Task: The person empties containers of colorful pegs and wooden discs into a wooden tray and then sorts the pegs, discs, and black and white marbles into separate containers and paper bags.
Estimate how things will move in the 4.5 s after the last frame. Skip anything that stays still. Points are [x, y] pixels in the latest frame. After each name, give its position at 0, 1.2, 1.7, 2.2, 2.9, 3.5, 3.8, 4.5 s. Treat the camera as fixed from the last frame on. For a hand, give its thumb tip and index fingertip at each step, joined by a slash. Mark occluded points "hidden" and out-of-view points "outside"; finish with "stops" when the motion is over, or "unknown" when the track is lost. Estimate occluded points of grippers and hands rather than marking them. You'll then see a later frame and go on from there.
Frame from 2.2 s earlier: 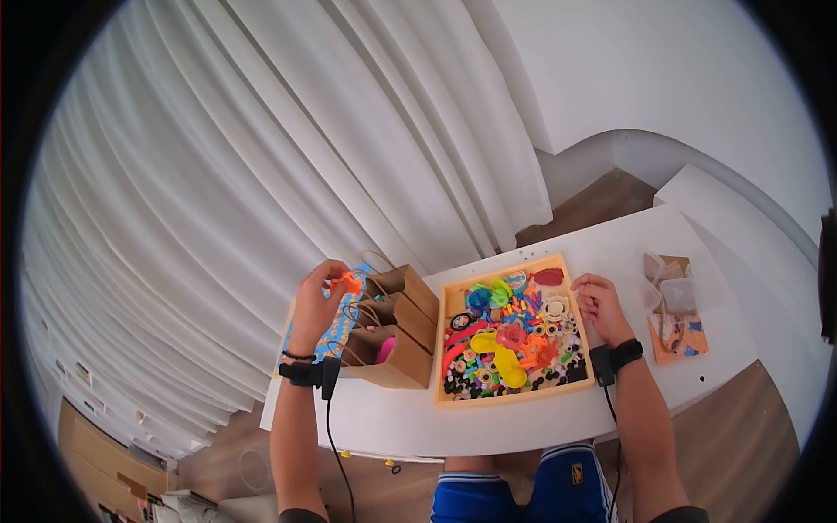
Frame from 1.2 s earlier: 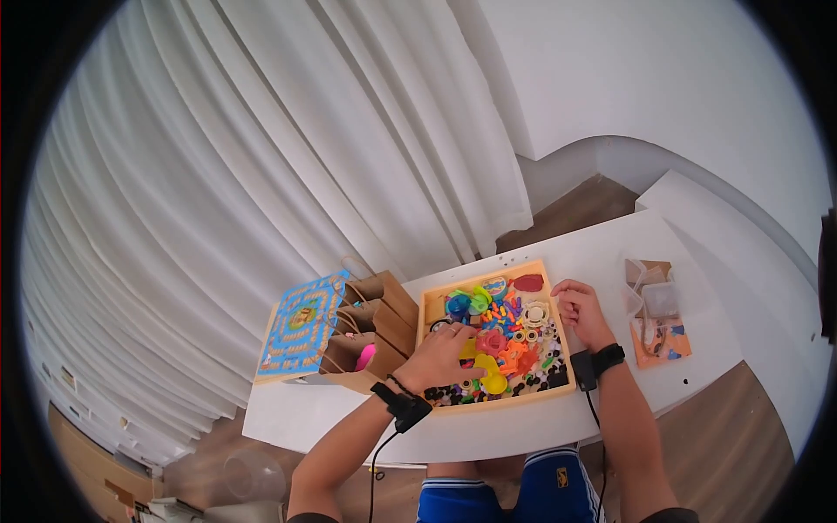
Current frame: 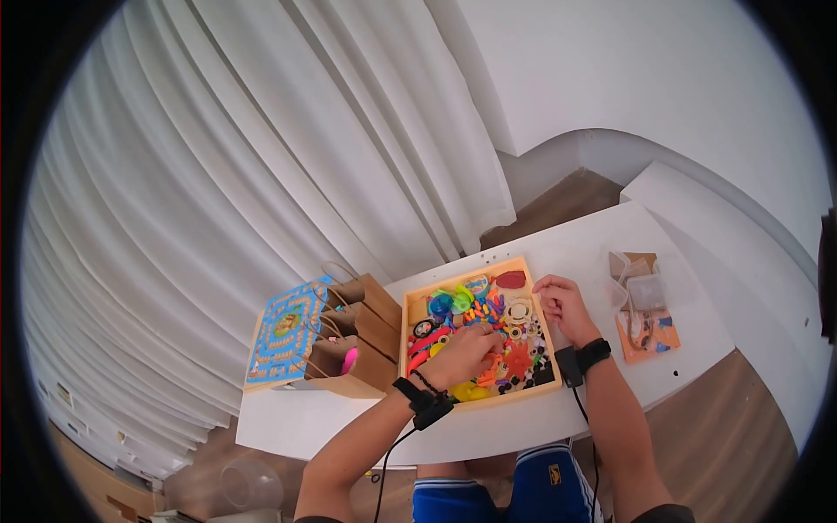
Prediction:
orange crab-shaped mold: [514, 362] [476, 327] [450, 317] [289, 312] hidden hidden hidden hidden
pinkish-red plastic mold: hidden hidden hidden hidden hidden [460, 351] [463, 345] [478, 335]
yellow plastic mold: [449, 352] [449, 352] [449, 352] [449, 352] [449, 352] [449, 352] [438, 352] [413, 358]
left hand: [491, 360]/[496, 349] [481, 332]/[475, 324] [446, 340]/[443, 335] [427, 364]/[434, 372] [425, 364]/[426, 372] [411, 350]/[407, 365] stops
right hand: [541, 291]/[537, 293] [500, 316]/[499, 307] [475, 324]/[471, 310] [332, 301]/[326, 287] [440, 354]/[428, 343] [456, 370]/[454, 347] [456, 364]/[452, 338] [478, 340]/[470, 323]

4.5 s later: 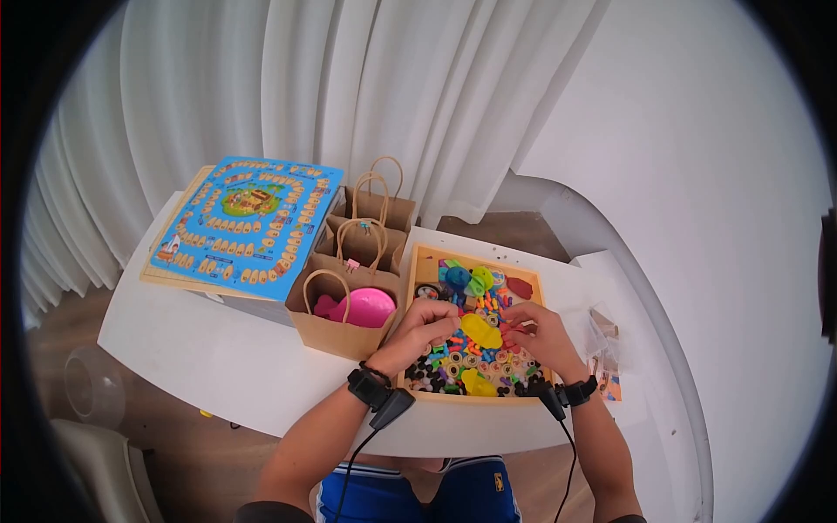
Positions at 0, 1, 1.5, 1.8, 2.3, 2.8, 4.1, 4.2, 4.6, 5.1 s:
pinkish-red plastic mold: [511, 332] [406, 235] hidden hidden hidden hidden hidden hidden hidden hidden
yellow plastic mold: [480, 331] [480, 331] [480, 331] [475, 331] [478, 380] [486, 376] [349, 258] stops
right hand: [510, 337]/[507, 316] [418, 222]/[416, 214] [471, 324]/[474, 311] [477, 351]/[485, 335] [491, 385]/[487, 370] [483, 392]/[480, 370] [503, 289]/[492, 273] [498, 293]/[484, 269] [491, 298]/[485, 288] [480, 274]/[472, 261]

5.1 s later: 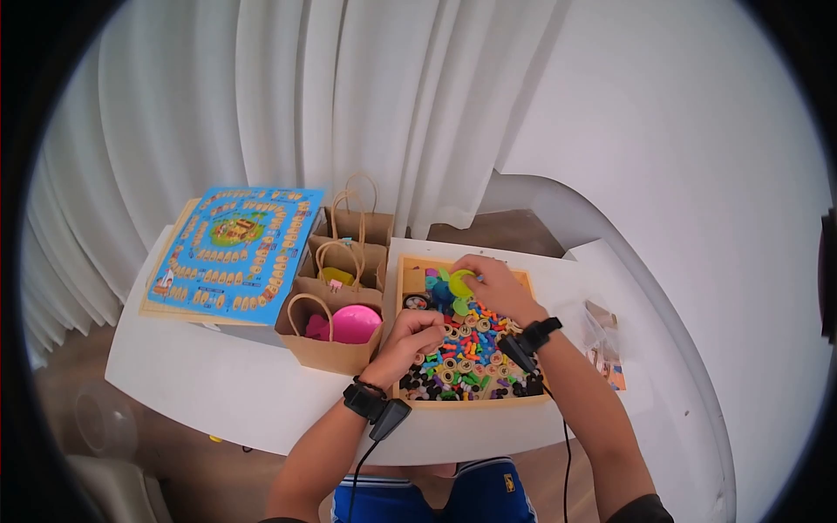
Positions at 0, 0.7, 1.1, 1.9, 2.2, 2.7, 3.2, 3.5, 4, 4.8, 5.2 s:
lime green toy cup: [462, 282] [499, 307] [530, 307] [528, 328] [529, 320] [521, 329] [508, 337] stops
cream plastic ring piece: [509, 327] [509, 327] [509, 327] [509, 327] [509, 327] [509, 327] [509, 327] [509, 327] [509, 327] [516, 319] [526, 325]
right hand: [465, 279]/[456, 268] [497, 297]/[493, 295] [528, 296]/[523, 295] [520, 331]/[513, 306] [521, 318]/[520, 309] [511, 319]/[510, 318] [509, 331]/[497, 325] [507, 332]/[499, 323] [508, 323]/[502, 319] [521, 314]/[509, 301] [531, 322]/[520, 313]

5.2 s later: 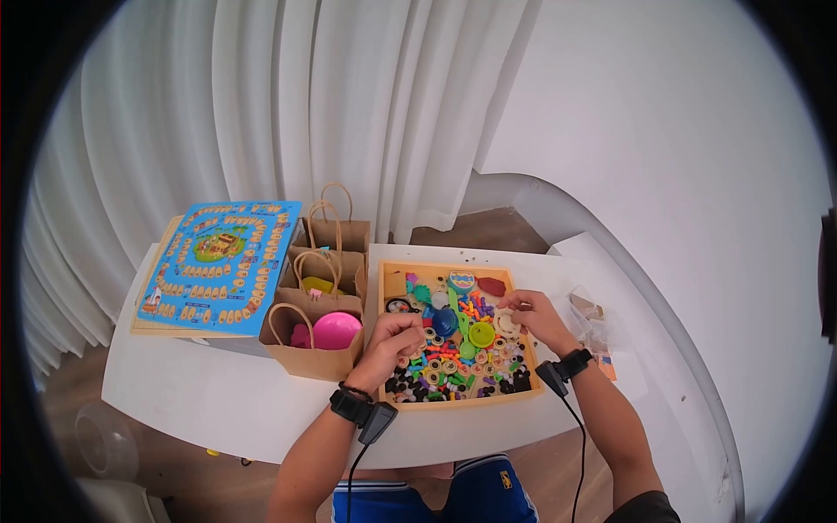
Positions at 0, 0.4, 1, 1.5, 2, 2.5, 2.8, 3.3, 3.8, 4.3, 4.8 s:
lime green toy cup: [481, 333] [481, 333] [481, 336] [434, 266] [320, 278] hidden hidden hidden hidden hidden hidden
cream plastic ring piece: [506, 322] [495, 322] [490, 337] [447, 271] hidden hidden hidden hidden hidden hidden hidden
blue translucent toy cup: [445, 322] [445, 322] [445, 322] [445, 322] [445, 322] [455, 317] [481, 299] [474, 274] [467, 292] [447, 254] [361, 211]
round teal lid with label: [462, 280] [462, 280] [462, 280] [462, 280] [462, 280] [462, 280] [462, 280] [462, 280] [448, 272] [430, 262] [350, 226]
right hand: [513, 318]/[502, 310] [506, 320]/[496, 311] [486, 342]/[490, 328] [446, 273]/[448, 266] [387, 258]/[385, 247] [457, 341]/[448, 313] [477, 319]/[471, 291] [470, 287]/[465, 268] [459, 311]/[463, 283] [439, 276]/[435, 250] [350, 231]/[357, 214]

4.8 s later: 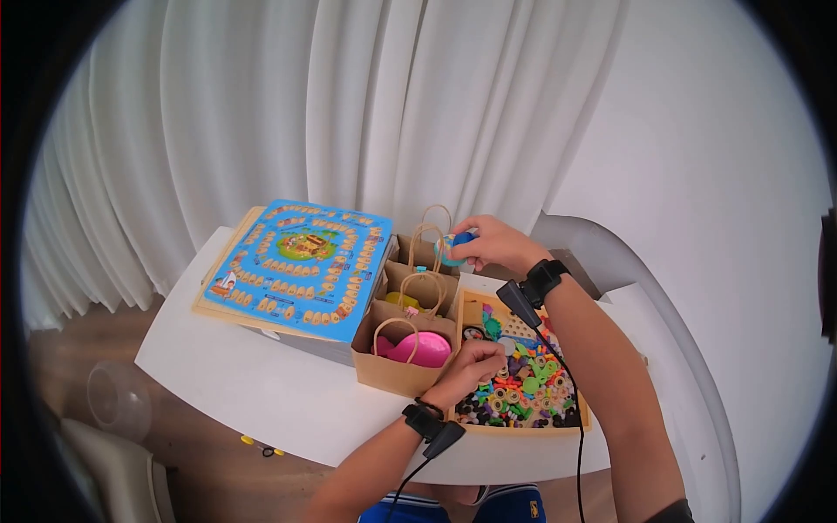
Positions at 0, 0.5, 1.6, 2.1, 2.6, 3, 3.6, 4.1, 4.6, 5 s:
dark red oval piece: [554, 326] [554, 326] [492, 250] hidden hidden hidden hidden hidden hidden hidden
small purple piece: [488, 309] [488, 309] [488, 309] [487, 309] [490, 316] [494, 315] [500, 313] [479, 312] [492, 300] [513, 263]
square wooden tile: [474, 313] [474, 313] [474, 313] [474, 313] [474, 313] [474, 313] [474, 313] [472, 313] [483, 294] [494, 275]
right hand: [451, 257]/[455, 242] [522, 282]/[519, 283] [504, 257]/[501, 250] [496, 315]/[488, 301] [487, 334]/[484, 310] [493, 330]/[492, 314] [505, 306]/[503, 305] [474, 325]/[475, 308] [492, 308]/[491, 299] [508, 271]/[507, 262]

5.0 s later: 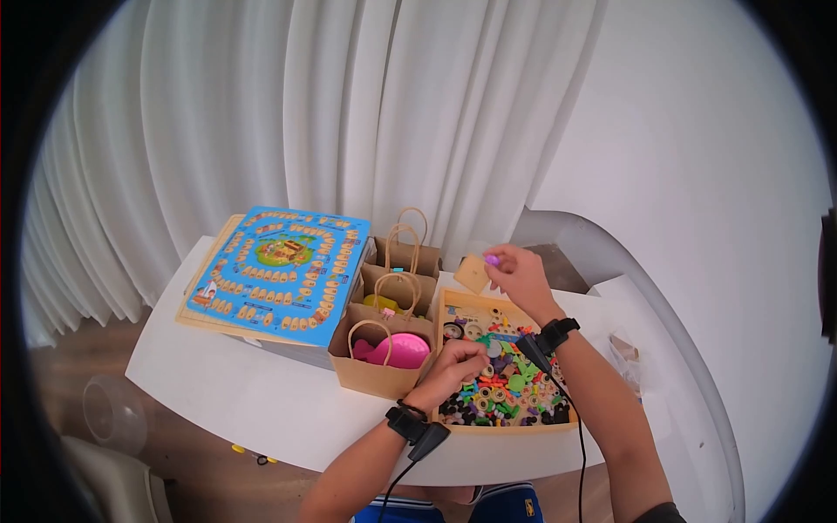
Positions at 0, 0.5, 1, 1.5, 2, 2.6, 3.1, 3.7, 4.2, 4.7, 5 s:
pale gray round lid: hidden hidden hidden hidden hidden [529, 346] [462, 283] hidden hidden hidden hidden
light green plastic scoop: [523, 366] [523, 366] [523, 366] [523, 366] [523, 366] [523, 366] [523, 366] [523, 366] [523, 366] [544, 384] [558, 383]
right hand: [487, 268]/[486, 260] [438, 255]/[433, 242] [497, 353]/[497, 337] [501, 347]/[503, 337] [518, 353]/[513, 347] [528, 345]/[526, 340] [463, 287]/[463, 274] [510, 358]/[508, 345] [525, 373]/[522, 353] [529, 402]/[528, 369] [529, 396]/[532, 373]

